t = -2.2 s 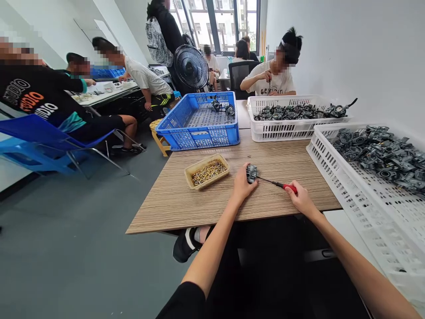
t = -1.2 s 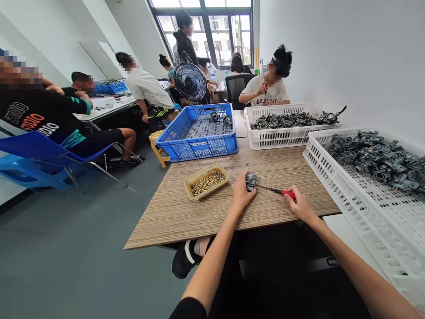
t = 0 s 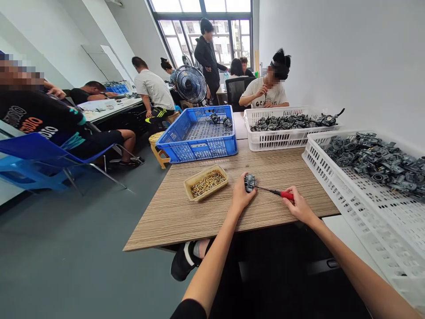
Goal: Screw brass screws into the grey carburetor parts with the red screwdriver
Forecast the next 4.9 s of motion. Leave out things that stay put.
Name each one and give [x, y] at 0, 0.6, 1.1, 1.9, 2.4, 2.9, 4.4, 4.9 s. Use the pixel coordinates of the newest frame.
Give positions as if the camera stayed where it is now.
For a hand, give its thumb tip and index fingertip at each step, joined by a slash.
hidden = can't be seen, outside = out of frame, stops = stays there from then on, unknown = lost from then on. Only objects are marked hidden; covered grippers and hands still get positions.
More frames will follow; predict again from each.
red-handled screwdriver: [278, 192] [278, 193] [278, 193] [281, 190] [275, 183] [265, 187] stops
left hand: [254, 188]/[249, 172] [254, 188]/[249, 172] [253, 187]/[249, 173] [253, 187]/[249, 174] [254, 186]/[249, 174] [240, 178]/[242, 175] [248, 184]/[246, 183] [248, 185]/[246, 184]
right hand: [283, 197]/[286, 195] [284, 196]/[287, 195] [283, 197]/[286, 195] [287, 192]/[290, 200] [273, 190]/[276, 182] [246, 186]/[249, 178] unknown

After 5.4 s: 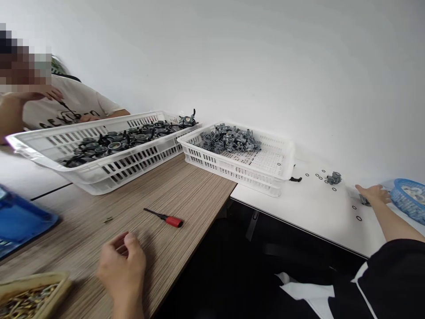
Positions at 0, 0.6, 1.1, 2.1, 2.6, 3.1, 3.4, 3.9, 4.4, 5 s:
grey carburetor part: hidden hidden hidden [179, 161] [138, 233] [131, 238] [122, 243] stops
left hand: [134, 236]/[130, 236] [132, 235]/[129, 235] [137, 233]/[130, 234] [127, 234]/[131, 230] [119, 244]/[121, 235] [27, 286]/[37, 265] outside outside outside outside
right hand: [354, 180]/[375, 178] [236, 141]/[237, 137] [215, 148]/[217, 144] [184, 154]/[176, 152] [140, 232]/[132, 228] [141, 235]/[134, 227] [180, 206]/[177, 200] [200, 186]/[202, 183] stops

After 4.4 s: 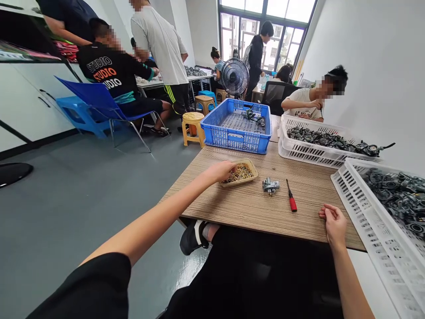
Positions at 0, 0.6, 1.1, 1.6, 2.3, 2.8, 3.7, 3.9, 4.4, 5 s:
left hand: [228, 173]/[234, 173] [230, 176]/[234, 178] [231, 177]/[233, 179] [232, 177]/[232, 178] [231, 176]/[234, 176] [234, 175]/[236, 175] [242, 174]/[242, 175] stops

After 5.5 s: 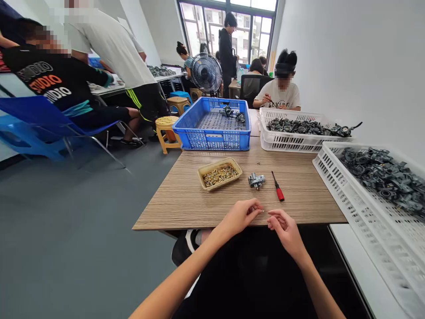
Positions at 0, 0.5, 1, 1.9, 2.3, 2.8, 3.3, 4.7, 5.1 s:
small brass screw: [263, 211] [265, 224] [263, 228] hidden hidden hidden hidden hidden hidden
left hand: [261, 210]/[260, 212] [264, 224]/[264, 226] [266, 231]/[263, 231] [240, 221]/[238, 223] [243, 213]/[242, 214] [253, 186]/[254, 188] [255, 188]/[256, 190] [261, 186]/[261, 182] [260, 186]/[260, 182]
right hand: [270, 216]/[268, 214] [264, 224]/[266, 227] [264, 226]/[264, 232] [257, 176]/[262, 175] [258, 186]/[260, 180] [261, 186]/[260, 181] [261, 186]/[261, 179] [290, 189]/[288, 187] [289, 189]/[288, 189]

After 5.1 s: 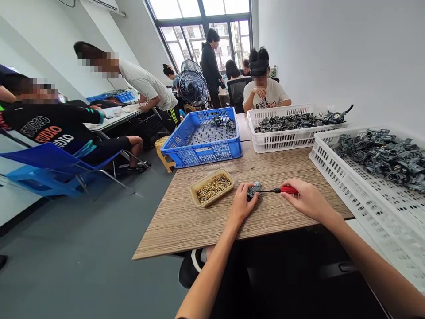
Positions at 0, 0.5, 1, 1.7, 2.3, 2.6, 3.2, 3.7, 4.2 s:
red-handled screwdriver: [278, 190] [277, 191] [278, 190] [279, 190] [280, 196] stops
left hand: [256, 192]/[255, 187] [256, 192]/[251, 185] [258, 193]/[249, 188] [252, 191]/[245, 180] [252, 192]/[248, 178] stops
right hand: [282, 192]/[282, 191] [279, 194]/[281, 194] [281, 192]/[285, 192] [282, 190]/[286, 190] [284, 199]/[288, 198] [285, 198]/[289, 203] [284, 200]/[287, 201] stops

